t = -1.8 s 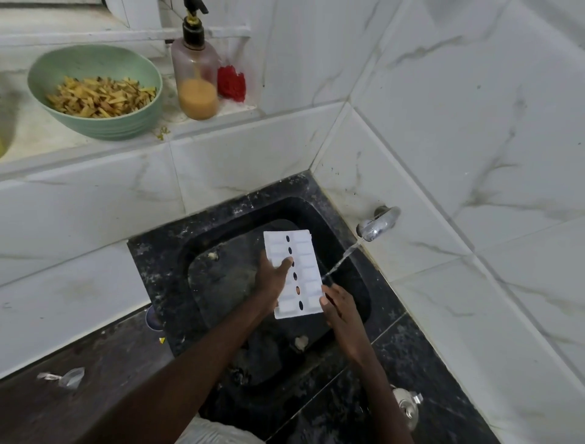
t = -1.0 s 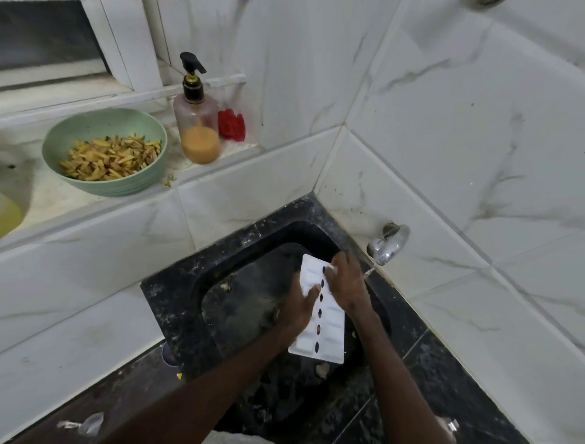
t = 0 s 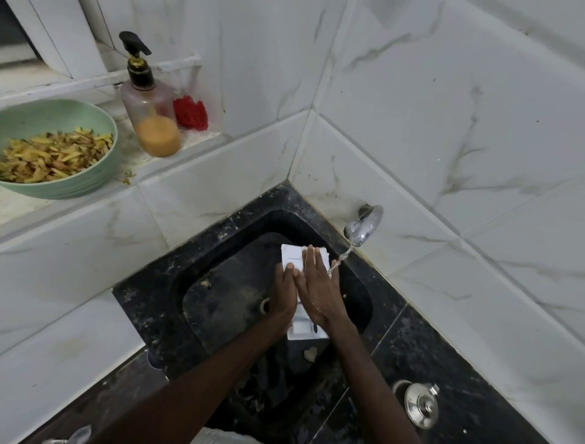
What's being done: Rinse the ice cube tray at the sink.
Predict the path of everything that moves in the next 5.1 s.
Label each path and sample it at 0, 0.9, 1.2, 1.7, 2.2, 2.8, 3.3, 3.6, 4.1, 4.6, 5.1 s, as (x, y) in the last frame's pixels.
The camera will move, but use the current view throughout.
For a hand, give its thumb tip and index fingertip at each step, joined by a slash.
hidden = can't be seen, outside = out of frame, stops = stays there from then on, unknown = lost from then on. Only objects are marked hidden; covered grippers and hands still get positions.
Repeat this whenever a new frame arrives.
white ice cube tray: (306, 293) (299, 290) (318, 308) (313, 305) (298, 292) (296, 288) (292, 280) (299, 280) (288, 310) (288, 318) (298, 319)
left hand: (292, 265)/(298, 265) (279, 263)/(281, 267) (300, 275)/(302, 276) (295, 273)/(299, 273) (283, 264)/(287, 269) (277, 259)/(278, 263) (270, 259)/(267, 260) (282, 273)/(263, 279) (312, 285)/(301, 271) (305, 284)/(300, 281) (301, 274)/(295, 272)
right hand: (298, 269)/(311, 248) (312, 314)/(316, 287) (320, 281)/(332, 256) (311, 275)/(327, 254) (302, 300)/(314, 270) (311, 316)/(326, 287) (330, 308)/(336, 294) (321, 289)/(332, 272) (312, 281)/(299, 284) (322, 283)/(314, 277) (314, 280)/(316, 272)

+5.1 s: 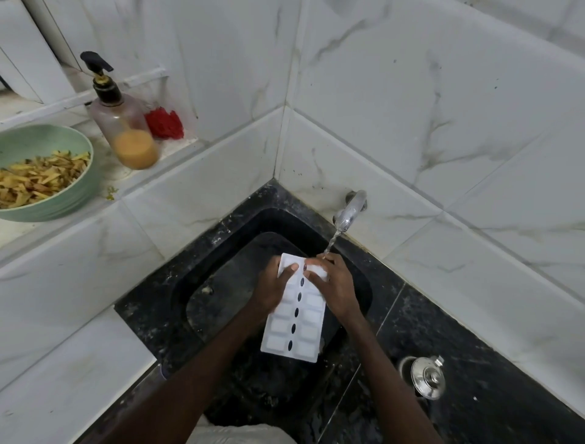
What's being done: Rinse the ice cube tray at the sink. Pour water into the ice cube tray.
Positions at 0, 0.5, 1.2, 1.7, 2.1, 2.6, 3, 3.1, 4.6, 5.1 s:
white ice cube tray: (297, 309) (304, 299) (294, 294) (283, 281) (284, 282) (302, 291) (282, 277) (286, 279) (252, 288) (259, 283)
left hand: (294, 266)/(290, 265) (288, 257)/(285, 257) (278, 252)/(277, 256) (258, 247)/(254, 252) (255, 250)/(256, 256) (274, 255)/(279, 259) (250, 249)/(252, 254) (253, 251)/(254, 257) (263, 273)/(265, 283) (265, 268)/(268, 275)
right hand: (307, 269)/(309, 261) (308, 265)/(315, 244) (296, 283)/(305, 255) (302, 303)/(305, 274) (305, 314)/(302, 285) (315, 254)/(310, 246) (331, 292)/(318, 285) (329, 298)/(322, 287) unknown

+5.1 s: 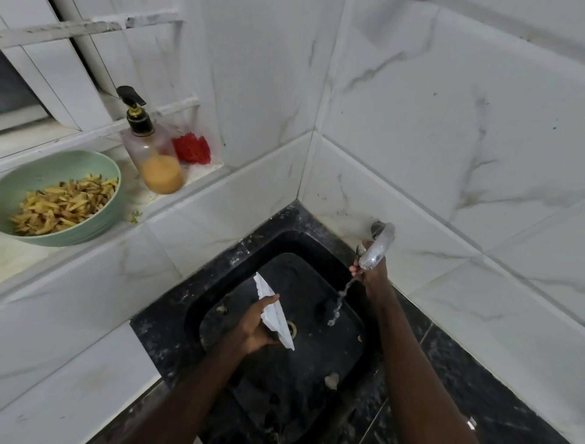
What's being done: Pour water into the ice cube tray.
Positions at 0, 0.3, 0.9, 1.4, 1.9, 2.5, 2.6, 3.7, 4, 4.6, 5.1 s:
white ice cube tray: (274, 312) (274, 313) (292, 336) (309, 358) (317, 410) (315, 429) (316, 422) outside outside outside outside
small steel pot with lid: (470, 426) (470, 426) (470, 426) (470, 426) (470, 426) (470, 426) (470, 426) (470, 426) (470, 426) (446, 441) outside
left hand: (282, 297)/(284, 304) (281, 297)/(284, 303) (286, 339)/(289, 333) (280, 350)/(289, 357) (277, 378)/(281, 359) (277, 389)/(278, 381) (279, 382)/(281, 377) outside/(355, 439) outside outside outside

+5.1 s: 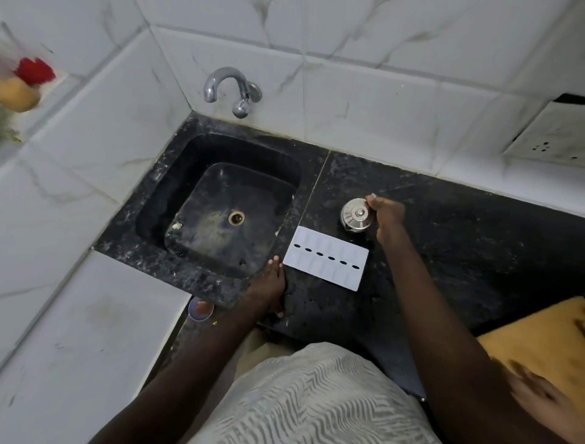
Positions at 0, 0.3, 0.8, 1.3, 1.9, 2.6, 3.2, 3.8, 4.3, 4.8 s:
small steel pot with lid: (356, 215) (363, 225) (366, 225) (369, 225) (367, 226) (370, 228) (363, 221) (355, 223) (344, 221) (344, 220)
left hand: (292, 268)/(283, 257) (281, 307)/(274, 261) (276, 313)/(277, 261) stops
right hand: (364, 202)/(367, 202) (369, 210)/(372, 210) (369, 212)/(374, 209) (371, 216)/(375, 212) (369, 222)/(372, 217) (371, 223)/(375, 217) (366, 214)/(371, 209) (358, 214)/(363, 209) (347, 215)/(351, 210) (345, 216)/(349, 210)

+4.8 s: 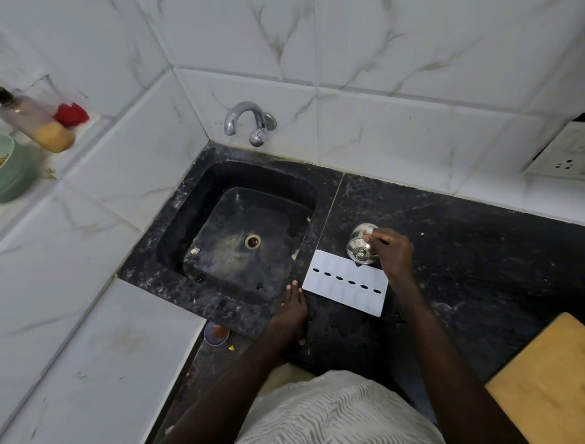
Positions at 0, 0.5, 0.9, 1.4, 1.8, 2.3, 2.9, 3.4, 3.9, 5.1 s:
small steel pot with lid: (364, 244) (360, 241) (354, 240) (351, 238) (350, 236) (349, 237) (337, 234) (336, 233) (331, 233) (349, 235)
right hand: (365, 241)/(369, 235) (366, 230)/(371, 226) (358, 231)/(363, 227) (354, 233)/(356, 228) (353, 232)/(356, 225) (352, 231)/(355, 225) (338, 231)/(340, 223) (339, 229)/(341, 222) (336, 219)/(338, 218) (358, 224)/(362, 224)

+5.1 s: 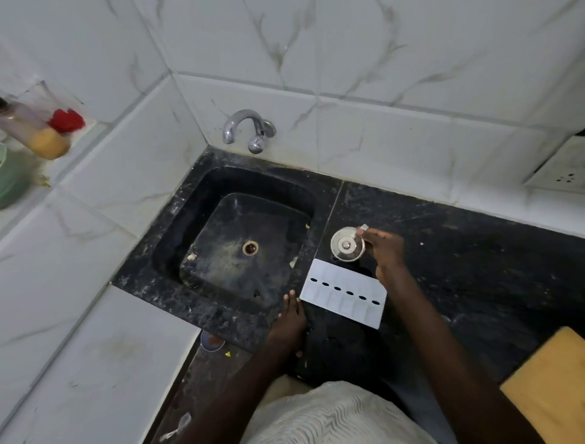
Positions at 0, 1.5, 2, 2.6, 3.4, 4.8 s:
small steel pot with lid: (347, 244) (387, 284) (387, 285) (384, 283) (371, 276) (355, 269)
right hand: (356, 233)/(360, 233) (388, 282)/(392, 273) (389, 283)/(392, 274) (388, 279)/(391, 271) (375, 274)/(377, 264) (358, 265)/(360, 256)

